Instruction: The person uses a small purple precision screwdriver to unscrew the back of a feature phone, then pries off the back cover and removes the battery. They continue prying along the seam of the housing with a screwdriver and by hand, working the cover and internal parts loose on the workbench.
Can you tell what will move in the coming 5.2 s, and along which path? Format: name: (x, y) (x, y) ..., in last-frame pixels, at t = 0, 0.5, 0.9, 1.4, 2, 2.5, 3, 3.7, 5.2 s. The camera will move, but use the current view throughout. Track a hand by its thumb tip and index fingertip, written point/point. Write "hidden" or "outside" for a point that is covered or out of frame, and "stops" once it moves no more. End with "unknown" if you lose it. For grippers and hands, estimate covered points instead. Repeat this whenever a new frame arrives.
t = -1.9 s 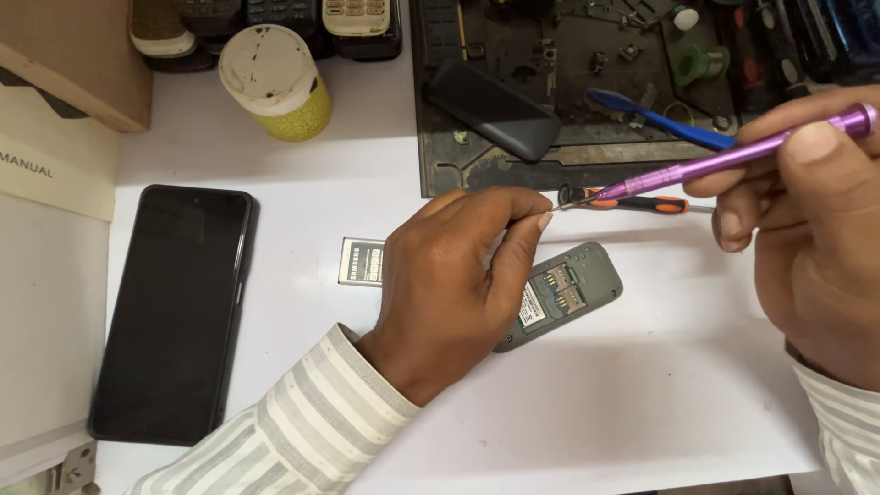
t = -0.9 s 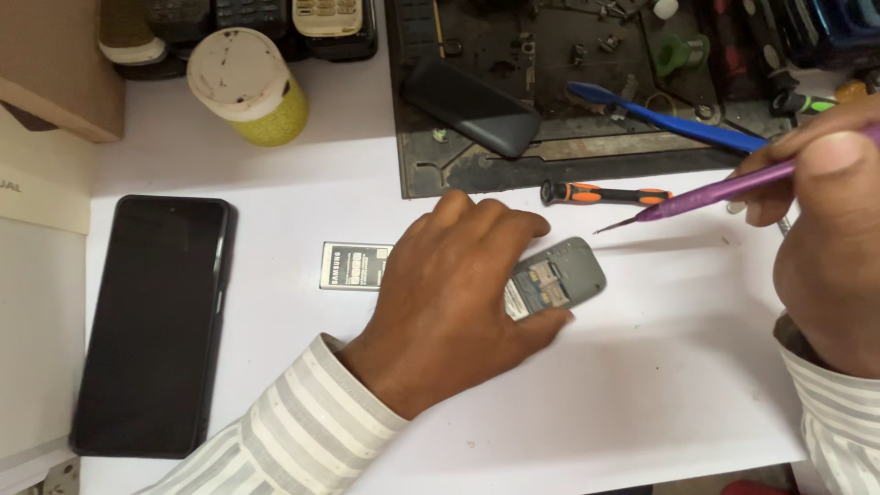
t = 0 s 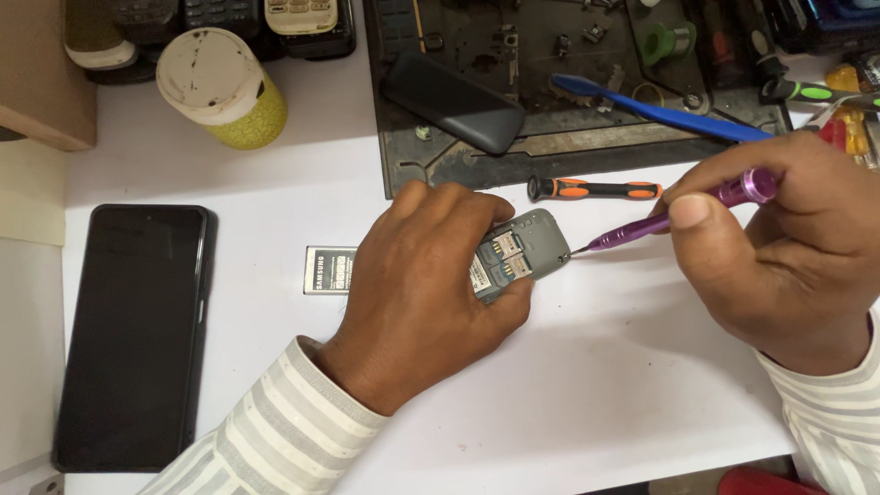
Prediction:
purple precision screwdriver: (667, 220) (655, 220) (667, 218) (674, 223) (681, 231) (683, 233) (651, 236) (642, 237) (644, 241)
grey feature phone: (498, 263) (501, 262) (559, 281) (555, 285) (558, 287) (556, 290) (551, 287) (546, 281) (541, 280)
left hand: (516, 283)/(499, 221) (524, 279)/(516, 222) (619, 266)/(618, 236) (620, 270)/(621, 238) (625, 270)/(624, 239) (627, 278)/(626, 241) (620, 273)/(618, 237) (596, 283)/(593, 232) (596, 285)/(592, 253)
right hand: (684, 197)/(697, 187) (635, 209)/(681, 209) (623, 220)/(669, 202) (623, 247)/(673, 211) (637, 257)/(659, 205) (641, 254)/(696, 221) (661, 244)/(661, 212) (657, 237)/(642, 199) (645, 241)/(664, 216)

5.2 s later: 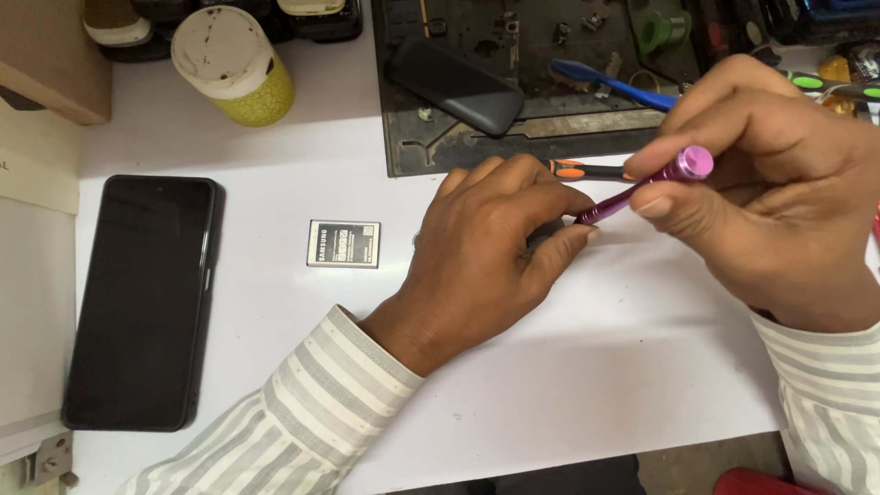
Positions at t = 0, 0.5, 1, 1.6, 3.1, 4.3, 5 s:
purple precision screwdriver: (633, 194) (636, 191) (638, 193) (629, 195) (631, 189) (612, 200) (684, 150)
grey feature phone: (533, 237) (532, 240) (529, 243) hidden hidden (514, 220) (513, 223)
left hand: (587, 242)/(584, 213) (593, 235)/(595, 211) (588, 240)/(594, 215) (591, 235)/(595, 212) (571, 230)/(583, 211) (505, 246)/(530, 189) (514, 259)/(506, 175)
right hand: (633, 193)/(652, 169) (630, 204)/(659, 155) (624, 201)/(668, 183) (650, 199)/(635, 149) (614, 192)/(653, 179) (612, 204)/(624, 176) (741, 102)/(747, 112)

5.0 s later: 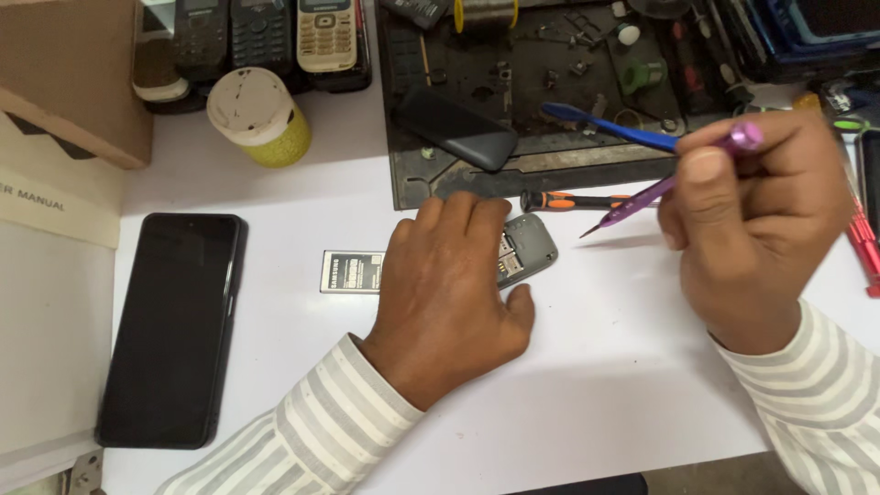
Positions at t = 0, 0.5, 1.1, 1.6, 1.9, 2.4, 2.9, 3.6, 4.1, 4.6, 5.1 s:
purple precision screwdriver: (660, 190) (683, 194) (650, 149) (502, 250) (523, 235) stops
grey feature phone: (509, 256) (506, 223) (404, 175) (342, 151) (335, 139) (313, 125) (364, 149) (425, 156) (467, 183) (479, 195) (476, 203)
Samsung phone battery: (356, 272) (356, 272) (356, 272) (356, 272) (356, 272) (346, 278) (509, 165) (527, 152) (512, 167) (481, 207) (474, 221)
left hand: (511, 289)/(501, 212) (527, 248)/(490, 159) (420, 140)/(416, 121) (264, 90)/(358, 91) (261, 92)/(360, 84) (222, 61)/(334, 82) (296, 103)/(394, 115) (375, 126)/(457, 133) (422, 160)/(483, 151) (453, 170)/(496, 162) (469, 176)/(500, 182)
right hand: (703, 150)/(712, 157) (738, 146)/(739, 157) (643, 161)/(638, 156) (512, 264)/(491, 235) (464, 288)/(454, 240) (357, 297)/(370, 260) (541, 151)/(507, 144) (563, 158)/(532, 134) (565, 154)/(549, 150) (514, 202)/(507, 173) (493, 225)/(492, 186)

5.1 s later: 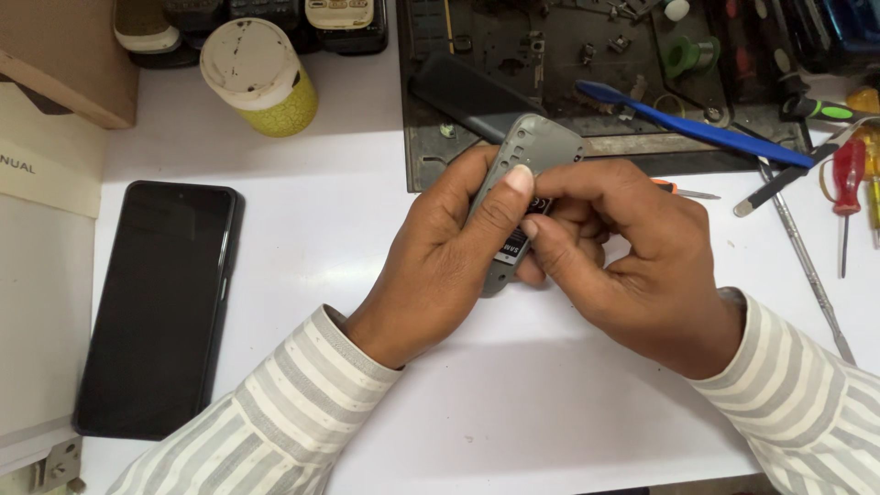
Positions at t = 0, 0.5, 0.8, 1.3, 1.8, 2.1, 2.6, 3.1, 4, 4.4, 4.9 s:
grey feature phone: (523, 203) (398, 126) (404, 125) (420, 133) (431, 120) (467, 135) (470, 135) (440, 115) (451, 128) (514, 177) (521, 177)
Samsung phone battery: (523, 227) (412, 143) (417, 138) (430, 141) (444, 136) (486, 146) (476, 151) (458, 133) hidden hidden hidden
black phone back cover: (474, 96) (474, 96) (474, 96) (491, 116) (514, 79) (515, 87) (554, 57) (487, 103) (450, 116) (492, 176) (495, 183)
left hand: (519, 174)/(548, 180) (392, 85)/(423, 78) (382, 91)/(424, 83) (384, 109)/(423, 70) (390, 104)/(422, 40) (434, 124)/(474, 75) (413, 114)/(489, 101) (403, 108)/(443, 55) (466, 144)/(481, 89) (490, 196)/(509, 145) (496, 205)/(509, 151)
right hand: (538, 227)/(540, 184) (567, 148)/(580, 102) (511, 160)/(523, 87) (509, 156)/(533, 93) (558, 178)/(559, 113) (544, 197)/(554, 121) (575, 171)/(577, 104) (523, 206)/(538, 108) (484, 237)/(502, 133) (574, 142)/(556, 106) (549, 171)/(549, 143)

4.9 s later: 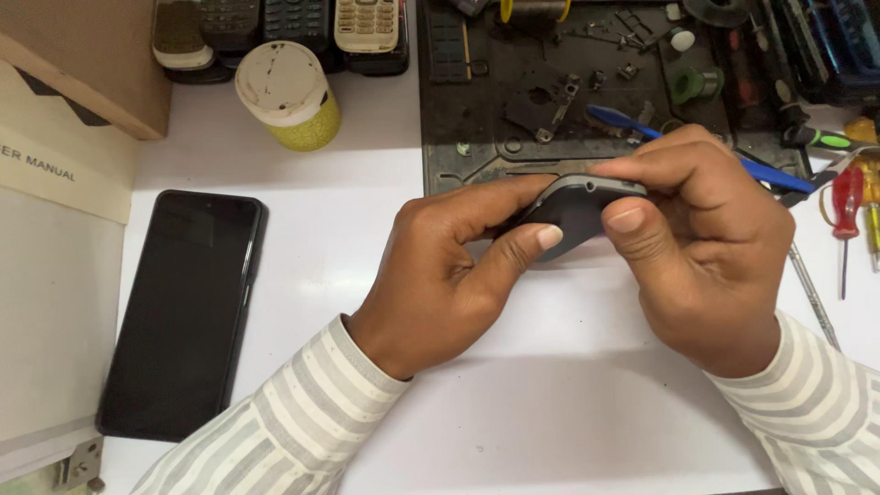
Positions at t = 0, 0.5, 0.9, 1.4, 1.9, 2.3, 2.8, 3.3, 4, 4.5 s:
grey feature phone: (580, 206) (572, 205) (565, 185) (557, 156) (546, 171) (566, 212) (579, 209) (575, 208) (563, 206) (577, 217)
black phone back cover: (577, 220) (569, 221) (557, 191) (546, 165) (544, 184) (566, 205) (576, 192) (575, 195) (564, 193) (580, 206)
left hand: (558, 235)/(568, 180) (543, 212)/(549, 174) (507, 176)/(521, 137) (466, 146)/(490, 110) (501, 175)/(489, 86) (559, 230)/(523, 94) (547, 217)/(542, 184) (525, 191)/(539, 169) (517, 188)/(524, 170) (582, 241)/(581, 200)
right hand: (610, 202)/(606, 173) (588, 229)/(600, 206) (599, 235)/(611, 200) (604, 222)/(611, 175) (590, 215)/(611, 173) (655, 159)/(636, 143) (633, 228)/(630, 178) (614, 235)/(630, 186) (603, 235)/(619, 188) (657, 225)/(652, 180)

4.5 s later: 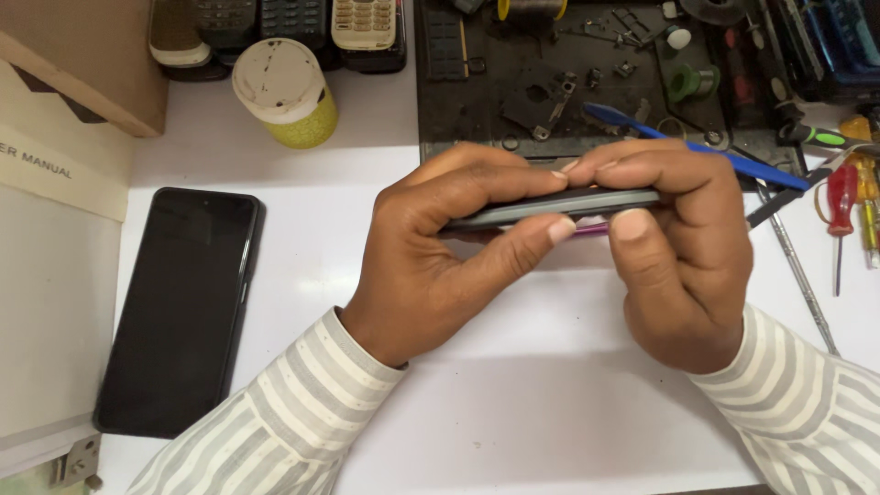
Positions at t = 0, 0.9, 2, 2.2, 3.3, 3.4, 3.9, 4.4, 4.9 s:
grey feature phone: (553, 209) (560, 231) (577, 211) (576, 217) (577, 215) (552, 212) (568, 222) (533, 229) (545, 229)
black phone back cover: (555, 198) (563, 220) (574, 198) (576, 210) (577, 206) (575, 207) (569, 208) (536, 218) (545, 214)
left hand: (557, 232)/(557, 193) (576, 253)/(568, 222) (544, 224)/(556, 179) (557, 238)/(566, 192) (559, 217)/(542, 200) (525, 205)/(516, 185) (505, 201)/(505, 186) (427, 182)/(458, 166) (457, 191)/(490, 192)
right hand: (629, 216)/(623, 173) (635, 234)/(613, 202) (595, 236)/(616, 191) (585, 232)/(611, 194) (572, 231)/(595, 188) (556, 238)/(576, 184) (571, 243)/(608, 203) (563, 263)/(604, 229) (571, 256)/(597, 194)

